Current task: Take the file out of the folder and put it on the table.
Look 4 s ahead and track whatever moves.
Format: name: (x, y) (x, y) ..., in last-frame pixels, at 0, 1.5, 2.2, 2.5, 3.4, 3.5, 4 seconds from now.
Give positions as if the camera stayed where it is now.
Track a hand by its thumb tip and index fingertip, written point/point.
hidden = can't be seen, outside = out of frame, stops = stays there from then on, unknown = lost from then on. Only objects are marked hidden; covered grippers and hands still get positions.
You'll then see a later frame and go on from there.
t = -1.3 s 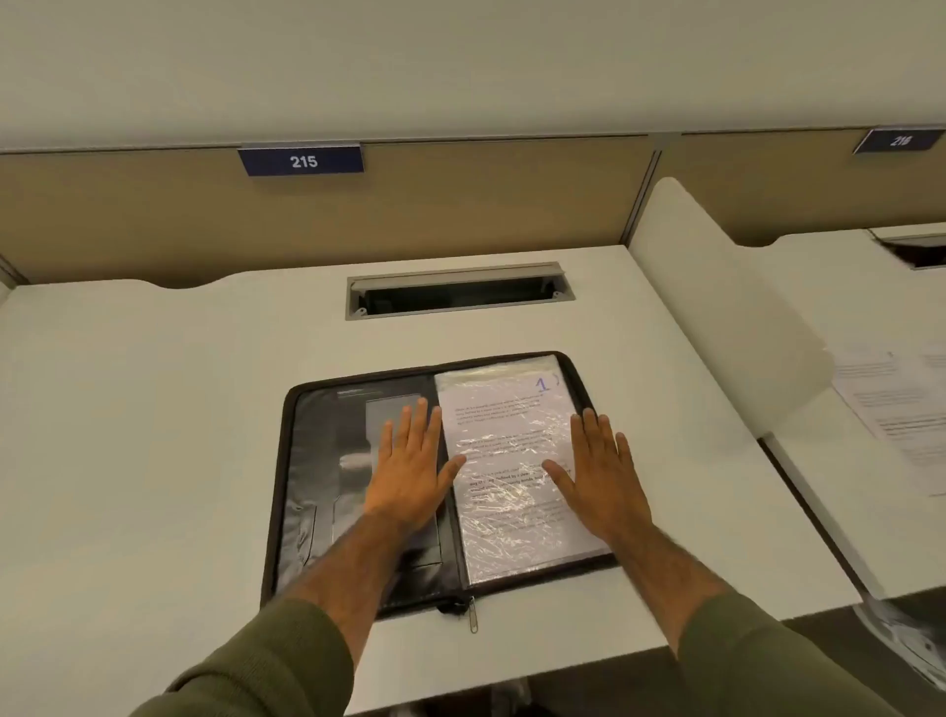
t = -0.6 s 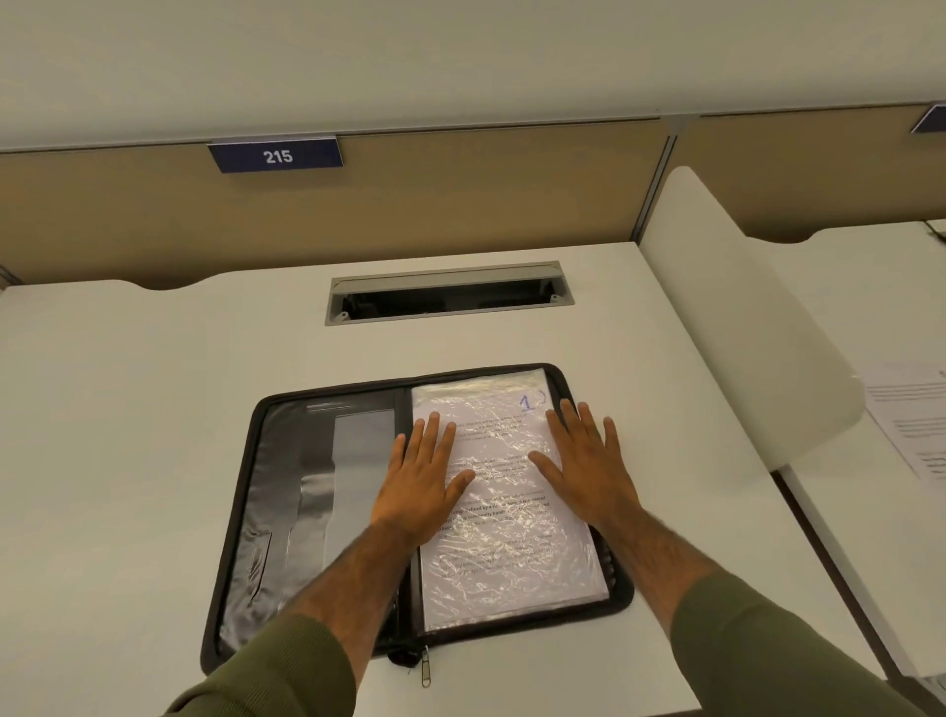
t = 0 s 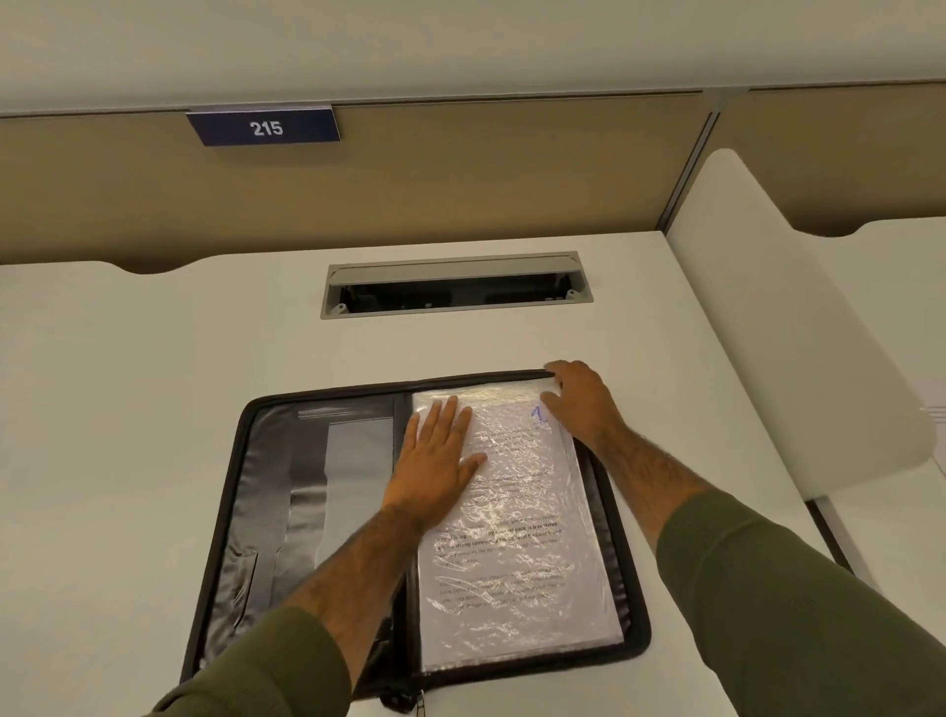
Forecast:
printed sheet marked 1: (511, 525) (506, 521) (490, 383) (478, 323) (171, 381) (143, 403) (144, 413)
clear plastic sleeve: (511, 519) (509, 516) (490, 478) stops
left hand: (480, 446)/(463, 399) (480, 410)/(479, 407) (454, 289)/(437, 262) (412, 305)/(364, 290) (53, 400)/(57, 411) (23, 420)/(25, 429) (34, 412)/(31, 422)
right hand: (546, 392)/(548, 365) (541, 378)/(540, 378) (546, 346)/(548, 362) (540, 284)/(537, 298) (223, 350)/(215, 350) (198, 370)/(194, 367) (193, 384)/(192, 369)

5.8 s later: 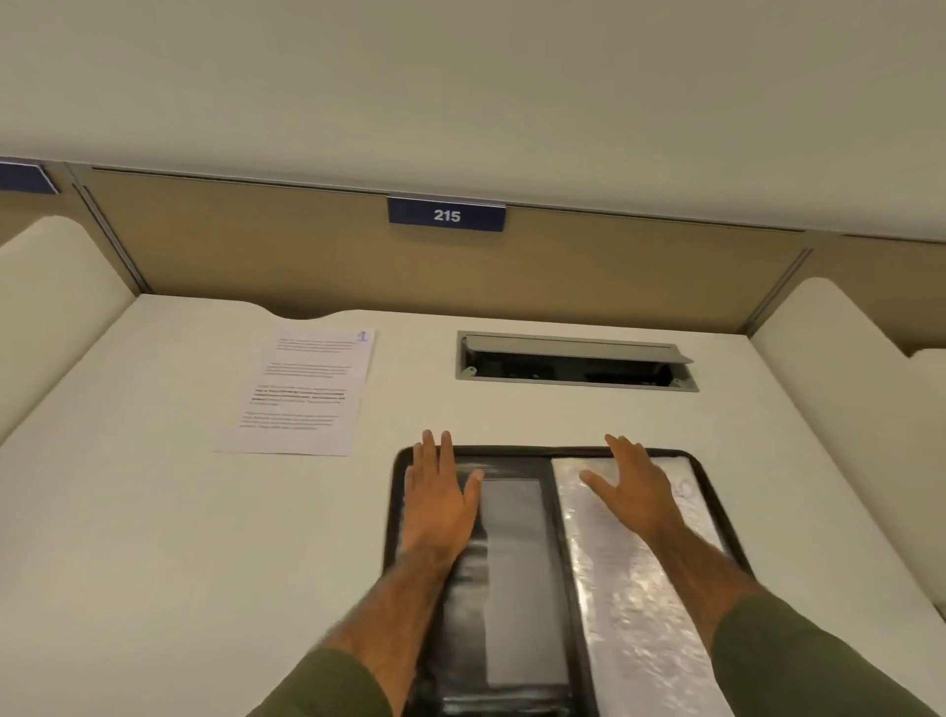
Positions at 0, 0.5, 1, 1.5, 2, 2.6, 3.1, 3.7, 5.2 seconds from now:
clear plastic sleeve: (643, 584) (643, 584) (643, 584) (652, 584) (648, 582) (562, 565) (469, 588) (498, 591) (498, 591)
left hand: (483, 472)/(448, 434) (709, 592)/(650, 524) (715, 597)/(656, 532) (734, 585)/(667, 523) (748, 550)/(682, 503) (572, 510)/(536, 462) (424, 536)/(395, 500) (634, 537)/(597, 482) (644, 482)/(641, 480)
right hand: (589, 473)/(616, 439) (678, 528)/(680, 470) (685, 528)/(683, 467) (713, 479)/(722, 494) (717, 470)/(714, 479) (685, 453)/(672, 466) (676, 498)/(675, 484) (670, 505)/(674, 458) (692, 455)/(678, 445)

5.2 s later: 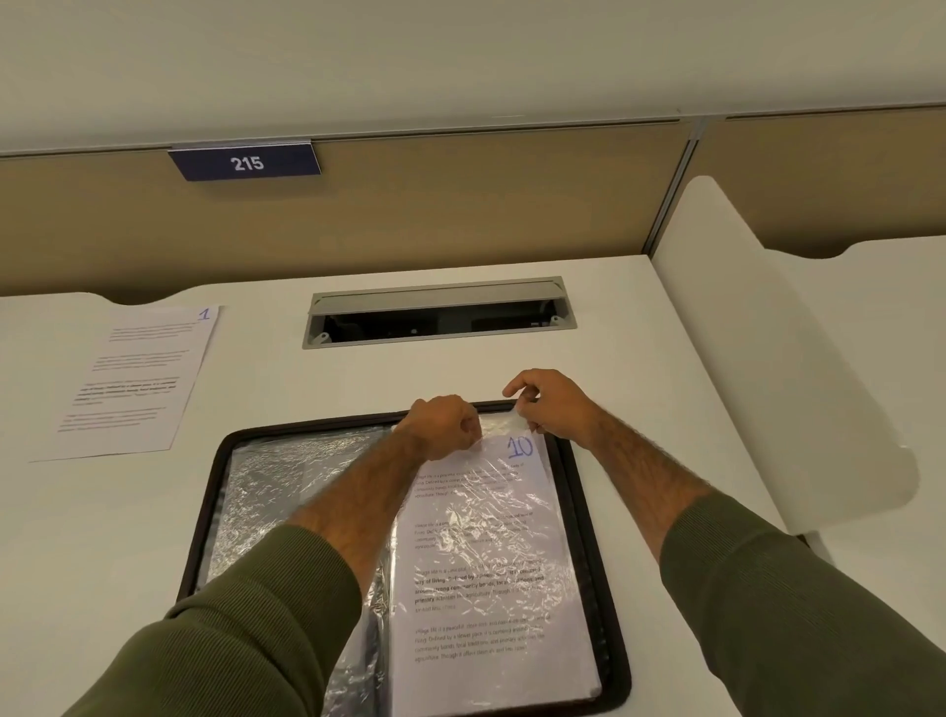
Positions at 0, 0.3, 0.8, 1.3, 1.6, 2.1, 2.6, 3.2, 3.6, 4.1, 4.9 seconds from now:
printed sheet marked 10: (485, 565) (484, 552) (471, 412) (453, 348) (423, 337) (278, 272) (122, 375) (132, 416) (134, 408) (100, 409) (119, 411)
left hand: (477, 440)/(476, 438) (478, 428)/(476, 426) (444, 315)/(451, 320) (401, 338)/(376, 332) (355, 348)/(360, 351) (219, 310)/(230, 313) (21, 365)/(29, 368) (46, 391)/(45, 393) (45, 391)/(43, 387) (87, 413)/(70, 388) (515, 573)/(466, 494)
right hand: (523, 405)/(510, 396) (511, 386)/(515, 394) (518, 368)/(523, 372) (513, 332)/(513, 337) (489, 317)/(488, 325) (339, 257)/(347, 272) (181, 353)/(180, 347) (183, 389)/(184, 377) (185, 386)/(191, 375) (209, 398)/(218, 393) (520, 503)/(543, 441)

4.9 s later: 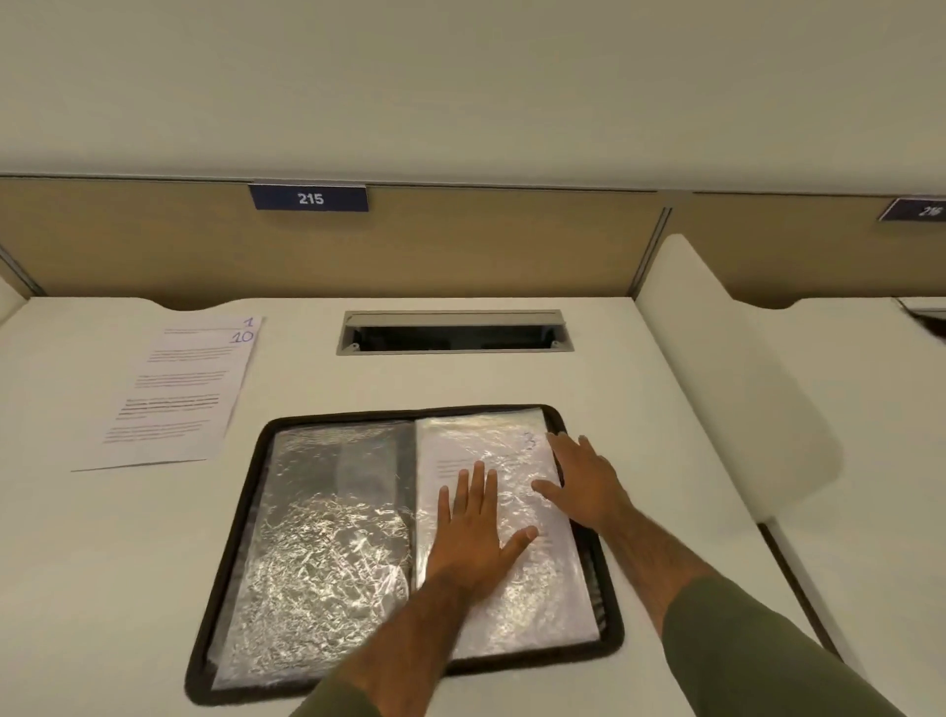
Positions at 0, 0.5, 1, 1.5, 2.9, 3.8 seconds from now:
clear plastic sleeve: (503, 529) (503, 529) (499, 526) (504, 523) (345, 546) (312, 545)
left hand: (533, 528)/(490, 468) (592, 563)/(534, 489) (590, 556)/(535, 487) (584, 498)/(519, 457) (310, 544)/(332, 529) (390, 482)/(396, 450)
right hand: (533, 480)/(552, 432) (534, 469)/(539, 416) (530, 438)/(538, 405) (529, 422)/(539, 423) (511, 408)/(516, 434) (521, 435)/(529, 447)

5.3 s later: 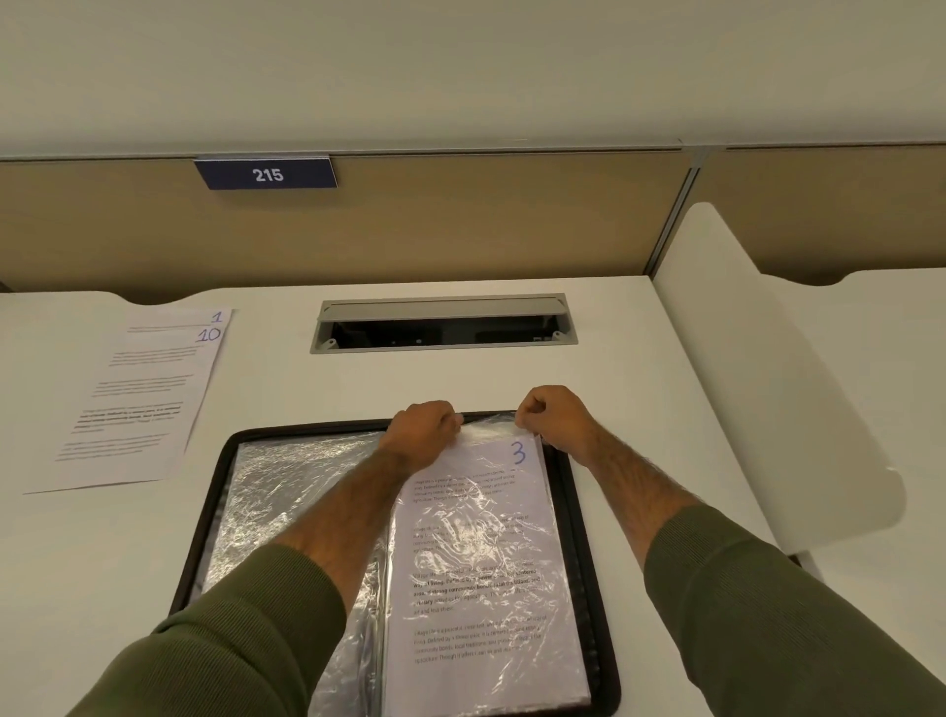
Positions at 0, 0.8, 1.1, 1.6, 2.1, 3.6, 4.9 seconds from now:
printed sheet marked 3: (480, 566) (476, 542) (477, 480) (468, 409) (449, 351) (106, 444) (109, 451)
left hand: (456, 422)/(456, 436) (459, 427)/(461, 428) (455, 372)/(457, 376) (424, 331)/(394, 300) (388, 355)/(394, 353) (7, 424)/(27, 416) (243, 516)/(246, 467)
right hand: (521, 421)/(521, 421) (511, 392)/(519, 403) (510, 379)/(523, 394) (513, 371)/(523, 383) (505, 311)/(502, 327) (158, 447)/(152, 452) (376, 557)/(429, 541)

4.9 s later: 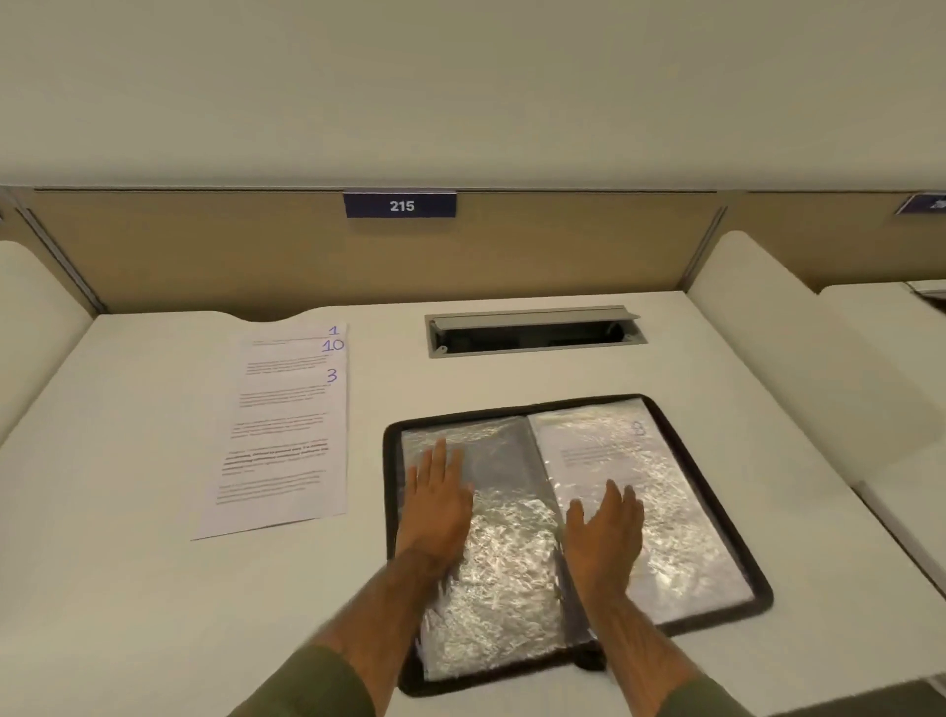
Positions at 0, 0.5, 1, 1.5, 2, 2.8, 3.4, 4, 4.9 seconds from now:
clear plastic sleeve: (643, 506) (643, 506) (641, 511) (640, 514) (650, 519) (594, 516) (492, 539) (494, 538) (491, 502)
left hand: (463, 479)/(453, 440) (612, 555)/(585, 508) (612, 541)/(586, 512) (621, 526)/(610, 523) (678, 486)/(664, 516) (586, 486)/(571, 493) (430, 530)/(433, 537) (534, 471)/(513, 434) (593, 426)/(586, 405)
right hand: (576, 504)/(612, 489) (677, 582)/(740, 570) (695, 536)/(708, 534) (697, 504)/(700, 509) (707, 541)/(715, 549) (721, 537)/(687, 544) (654, 514)/(662, 531) (642, 474)/(655, 438) (649, 421)/(636, 399)

